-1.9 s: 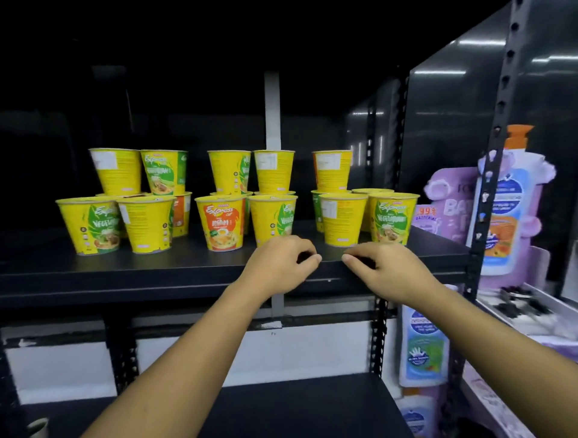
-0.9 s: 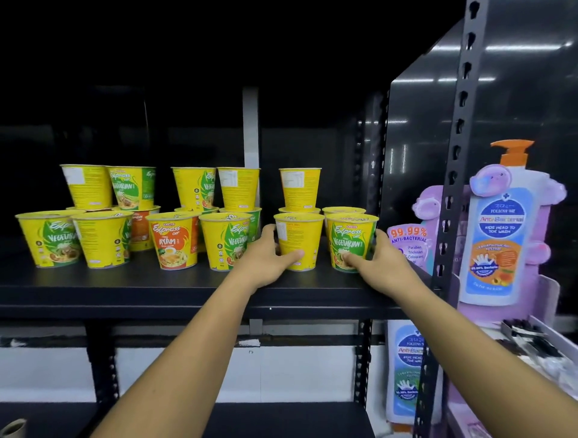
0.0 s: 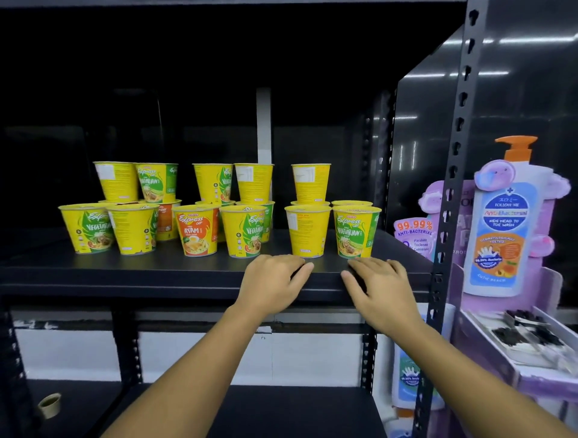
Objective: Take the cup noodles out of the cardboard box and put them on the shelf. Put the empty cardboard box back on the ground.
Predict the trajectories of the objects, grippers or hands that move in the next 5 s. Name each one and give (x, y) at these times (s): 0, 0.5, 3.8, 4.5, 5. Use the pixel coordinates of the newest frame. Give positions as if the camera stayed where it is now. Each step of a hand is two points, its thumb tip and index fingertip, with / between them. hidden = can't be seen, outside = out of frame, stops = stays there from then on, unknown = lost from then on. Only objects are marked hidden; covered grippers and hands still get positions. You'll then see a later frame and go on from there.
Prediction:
left hand: (308, 261)/(301, 272) (281, 364)/(282, 338) outside outside outside
right hand: (348, 272)/(351, 271) (316, 374)/(310, 340) outside outside outside

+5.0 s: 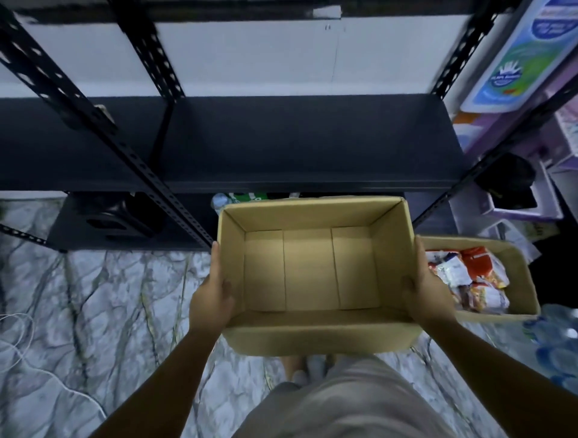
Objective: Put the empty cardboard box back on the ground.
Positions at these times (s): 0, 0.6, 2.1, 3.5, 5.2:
empty cardboard box: (313, 273) (332, 290) outside outside (43, 290)
left hand: (221, 289)/(209, 245) (237, 347)/(205, 305) outside outside (3, 288)/(11, 266)
right hand: (411, 285)/(425, 239) (405, 255)/(404, 208) outside (14, 409)/outside (128, 298)/(141, 264)

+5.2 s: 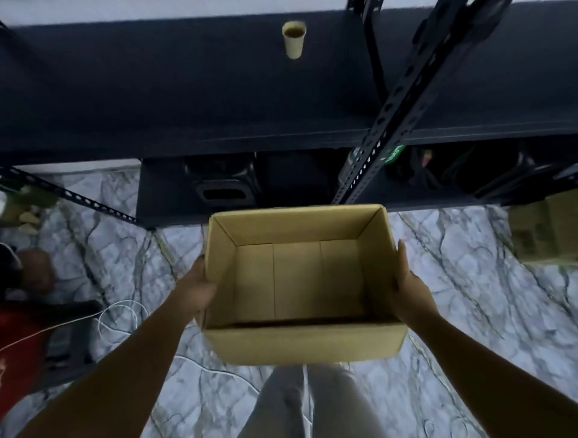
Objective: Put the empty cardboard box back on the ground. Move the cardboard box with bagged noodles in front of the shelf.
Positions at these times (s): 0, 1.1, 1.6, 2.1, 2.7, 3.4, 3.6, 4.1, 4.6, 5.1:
empty cardboard box: (300, 282) (291, 254) (293, 249) (291, 246) (292, 250) (292, 250) (292, 250) (292, 250) (292, 250) hidden
right hand: (394, 281)/(408, 240) (344, 253)/(347, 227) (343, 252)/(346, 226) (330, 254)/(338, 241) (330, 311)/(339, 293) (375, 361)/(383, 342) (411, 389)/(418, 368) outside outside outside

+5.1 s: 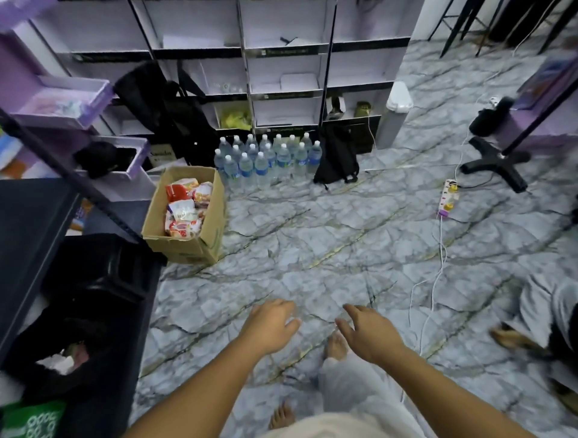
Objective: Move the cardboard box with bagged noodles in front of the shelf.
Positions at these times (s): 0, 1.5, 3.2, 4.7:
left hand: (299, 317)/(294, 303) (243, 143)/(234, 149) (171, 229)/(155, 238) (172, 235)/(163, 242)
right hand: (339, 317)/(346, 309) (265, 122)/(262, 123) (189, 175)/(186, 169) (194, 173)/(182, 164)

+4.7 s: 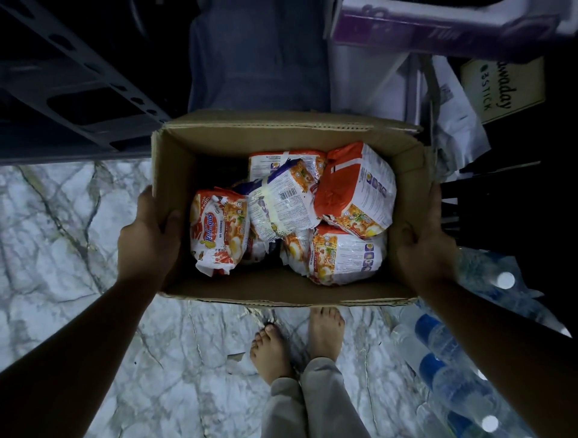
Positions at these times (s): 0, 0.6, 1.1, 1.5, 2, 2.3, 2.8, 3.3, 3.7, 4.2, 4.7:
cardboard box of bagged noodles: (291, 210) (297, 264) outside hidden hidden hidden hidden hidden hidden hidden hidden
left hand: (174, 213)/(154, 191) (149, 269)/(119, 221) outside unknown
right hand: (408, 225)/(445, 185) (445, 262)/(469, 214) outside unknown

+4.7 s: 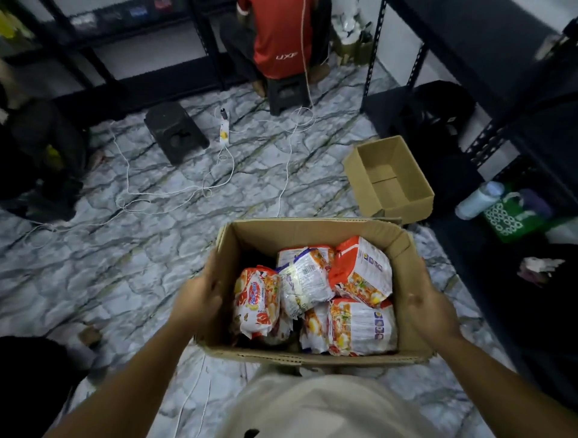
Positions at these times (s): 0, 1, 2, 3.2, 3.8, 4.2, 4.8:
cardboard box of bagged noodles: (313, 291) (429, 281) (469, 307) (469, 306) (467, 303) stops
left hand: (215, 285)/(209, 245) (381, 203)/(411, 179) (431, 243)/(427, 244) (448, 254)/(468, 239) (443, 247)/(457, 242) (452, 260)/(460, 257) (439, 286)/(463, 263)
right hand: (416, 298)/(429, 261) (524, 376)/(535, 388) (511, 392)/(555, 393) (506, 371)/(550, 375) (506, 366)/(544, 362) (499, 324)/(510, 320) (448, 298)/(475, 278)

